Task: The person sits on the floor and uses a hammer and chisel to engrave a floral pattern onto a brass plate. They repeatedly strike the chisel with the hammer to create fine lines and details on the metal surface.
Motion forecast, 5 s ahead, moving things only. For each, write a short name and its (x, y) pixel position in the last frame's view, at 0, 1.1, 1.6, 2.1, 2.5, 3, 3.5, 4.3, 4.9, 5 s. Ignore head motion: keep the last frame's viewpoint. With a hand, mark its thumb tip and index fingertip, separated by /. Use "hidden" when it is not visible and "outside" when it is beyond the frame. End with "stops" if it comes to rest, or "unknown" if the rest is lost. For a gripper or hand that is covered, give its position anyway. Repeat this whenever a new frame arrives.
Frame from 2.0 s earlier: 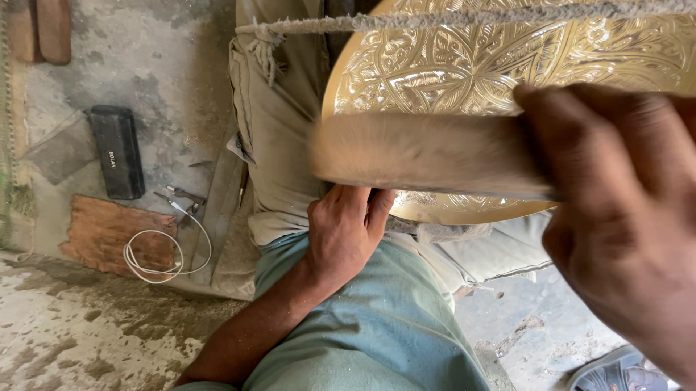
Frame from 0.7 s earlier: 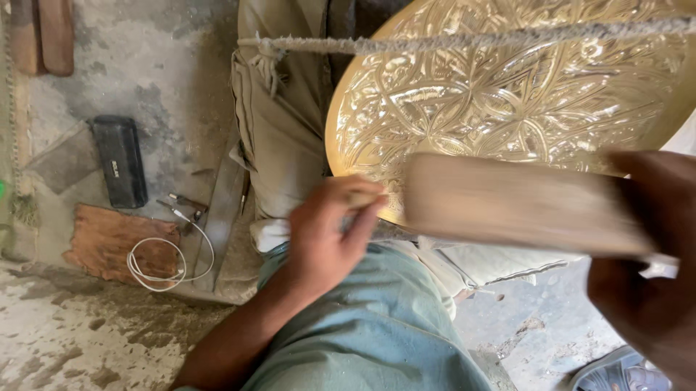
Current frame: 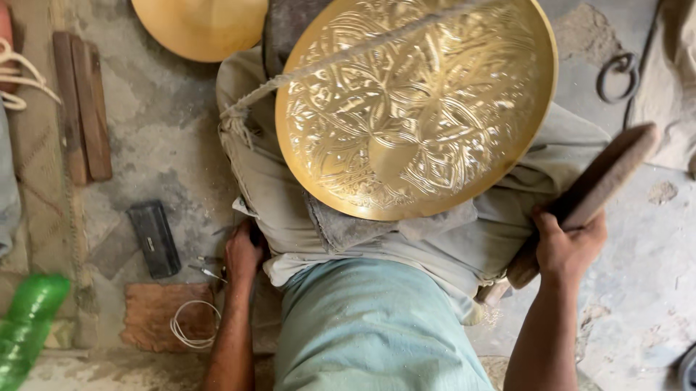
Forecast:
wooden mallet bar: (584, 203) (582, 201) (516, 89) (496, 105) (518, 118) (613, 171) (581, 247) (543, 235) (539, 248) (492, 236)
small engraving chisel: hidden (402, 153) (397, 154) (406, 154) (418, 151) (428, 134) (471, 189) (460, 189) (450, 202) (451, 202)
left hand: (265, 219)/(254, 197) (428, 169)/(409, 155) (424, 166)/(405, 162) (431, 166)/(408, 165) (436, 166)/(416, 155) (439, 156)/(433, 135) (448, 184)/(482, 181) (436, 185)/(460, 184) (428, 199)/(452, 194) (430, 193)/(453, 190)
right hand: (540, 203)/(568, 193) (544, 210)/(568, 200) (565, 127)/(575, 49) (549, 118)/(532, 62) (570, 122)/(565, 62) (584, 209)/(614, 198) (532, 258)/(563, 252) (503, 254)/(533, 244) (489, 260)/(513, 252) (492, 261)/(509, 245)

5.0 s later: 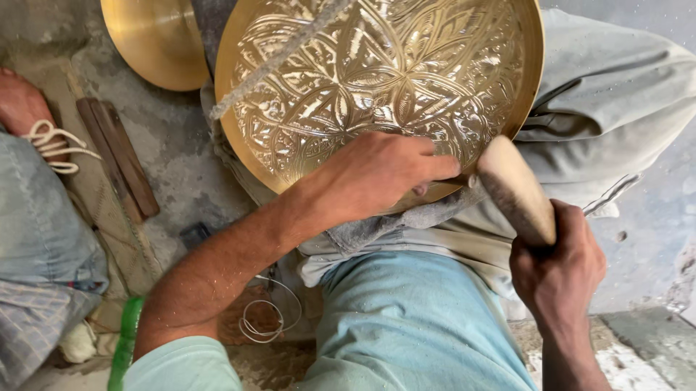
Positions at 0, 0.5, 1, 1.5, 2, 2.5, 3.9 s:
wooden mallet bar: (524, 201) (585, 99) (378, 157) (422, 116) (562, 116) (604, 199) (467, 109)
small engraving chisel: (455, 179) (339, 182) (353, 173) (368, 165) (425, 139) (467, 183) (347, 166)
left hand: (428, 174)/(455, 165) (369, 168)/(349, 173) (371, 190)/(368, 201) (389, 164)/(368, 153) (415, 164)/(415, 140) (444, 175)/(452, 168) (377, 163)/(359, 162)
right hand: (529, 230)/(548, 209) (565, 156)/(608, 117) (442, 146)/(379, 93) (533, 113)/(454, 51) (594, 148)/(576, 105) (552, 216)/(599, 198) (557, 127)/(530, 75)

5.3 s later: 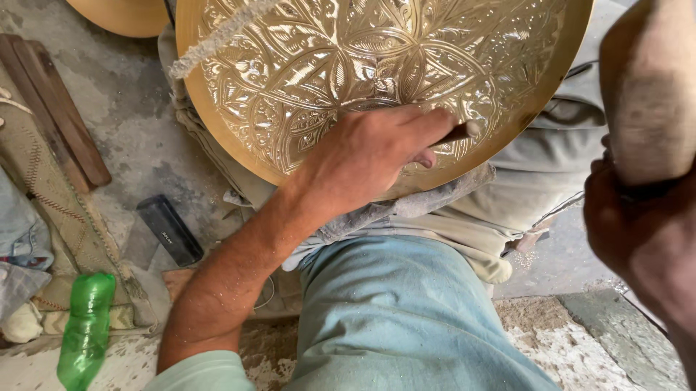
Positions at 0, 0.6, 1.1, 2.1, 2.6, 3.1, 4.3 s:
wooden mallet bar: (650, 109) (606, 172) (640, 153) (496, 137) (609, 222) (593, 222) (485, 112)
small engraving chisel: (455, 134) (462, 125) (442, 136) (462, 150) (472, 157) (472, 163) (375, 140)
left hand: (434, 147)/(449, 127) (445, 144)/(451, 130) (426, 154)/(449, 119) (380, 139)/(361, 118) (435, 160)/(472, 139) (431, 147)/(459, 145) (384, 149)/(370, 142)
right hand: (618, 168)/(625, 128) (564, 193)/(598, 188) (585, 160)/(642, 102) (560, 165)/(566, 129) (546, 230)/(587, 211) (520, 223)/(552, 212) (521, 157)/(531, 107)

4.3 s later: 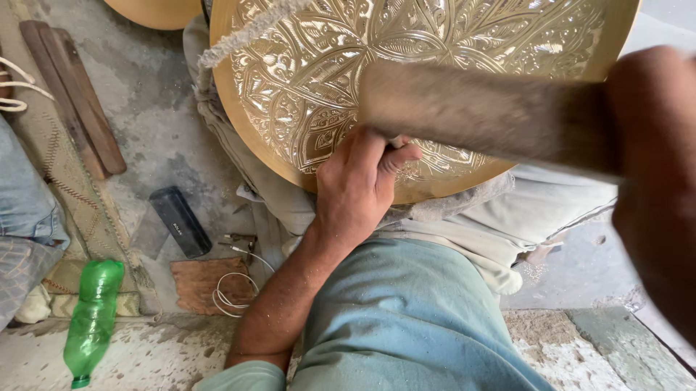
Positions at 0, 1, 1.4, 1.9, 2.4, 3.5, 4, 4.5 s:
wooden mallet bar: (517, 117) (592, 142) (472, 136) (560, 169) (584, 190) (647, 99) (639, 244) (632, 197)
small engraving chisel: (395, 141) (451, 146) (448, 150) (446, 154) (459, 148) (456, 135) (505, 197) (506, 160)
left hand: (403, 151)/(389, 144) (433, 156)/(451, 134) (390, 161)/(376, 152) (430, 158)/(451, 142) (444, 154)/(453, 143) (458, 153)/(464, 124) (476, 185)/(506, 185) (466, 160)/(508, 146)
right hand: (552, 167)/(569, 115) (572, 188)/(593, 165) (587, 164)/(587, 106) (595, 213)/(619, 170) (565, 218)/(601, 195) (678, 147)/(678, 85) (568, 242)/(635, 231) (585, 222)/(648, 193)

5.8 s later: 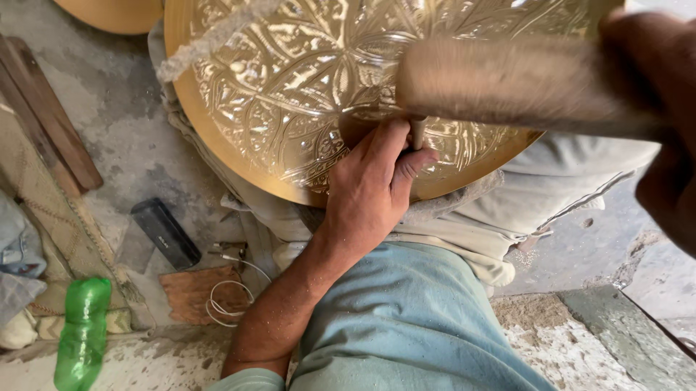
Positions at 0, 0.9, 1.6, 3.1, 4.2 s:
wooden mallet bar: (544, 87) (643, 227) (587, 169) (566, 127) (602, 168)
small engraving chisel: (415, 133) (494, 189) (490, 167) (404, 127) (464, 152)
left hand: (433, 153)/(416, 121) (466, 187)/(489, 181) (455, 171)/(488, 154) (426, 148)/(402, 136) (463, 172)/(471, 138)
right hand: (612, 102)/(614, 32) (564, 231)/(628, 211) (604, 200)/(633, 169) (650, 125)/(616, 49) (689, 207)/(678, 135)

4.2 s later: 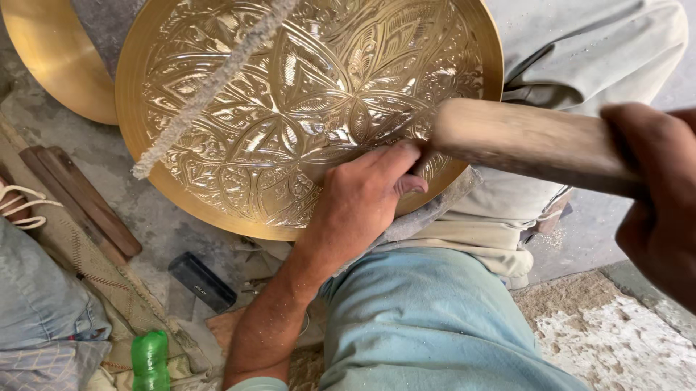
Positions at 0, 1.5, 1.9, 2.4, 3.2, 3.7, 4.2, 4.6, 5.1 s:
wooden mallet bar: (555, 147) (578, 130) (526, 137) (502, 131) (614, 130) (625, 148) (619, 141) (613, 112) (511, 71)
small engraving chisel: (421, 161) (436, 156) (419, 160) (386, 164) hidden hidden (246, 299) (342, 176) (359, 168)
left hand: (426, 178)/(423, 147) (421, 178)/(432, 152) (425, 183)/(417, 156) (411, 173)/(389, 155) (258, 255)/(241, 247) (235, 255)/(231, 243) (278, 282)/(254, 288) (377, 189)/(341, 162) (383, 181)/(362, 166)
right hand: (648, 167)/(610, 103) (605, 180)/(596, 119) (607, 161)/(580, 105) (608, 165)/(577, 110) (566, 141)/(602, 102) (564, 161)/(598, 131) (562, 157)/(593, 126) (563, 133)/(593, 105) (539, 135)/(558, 47)

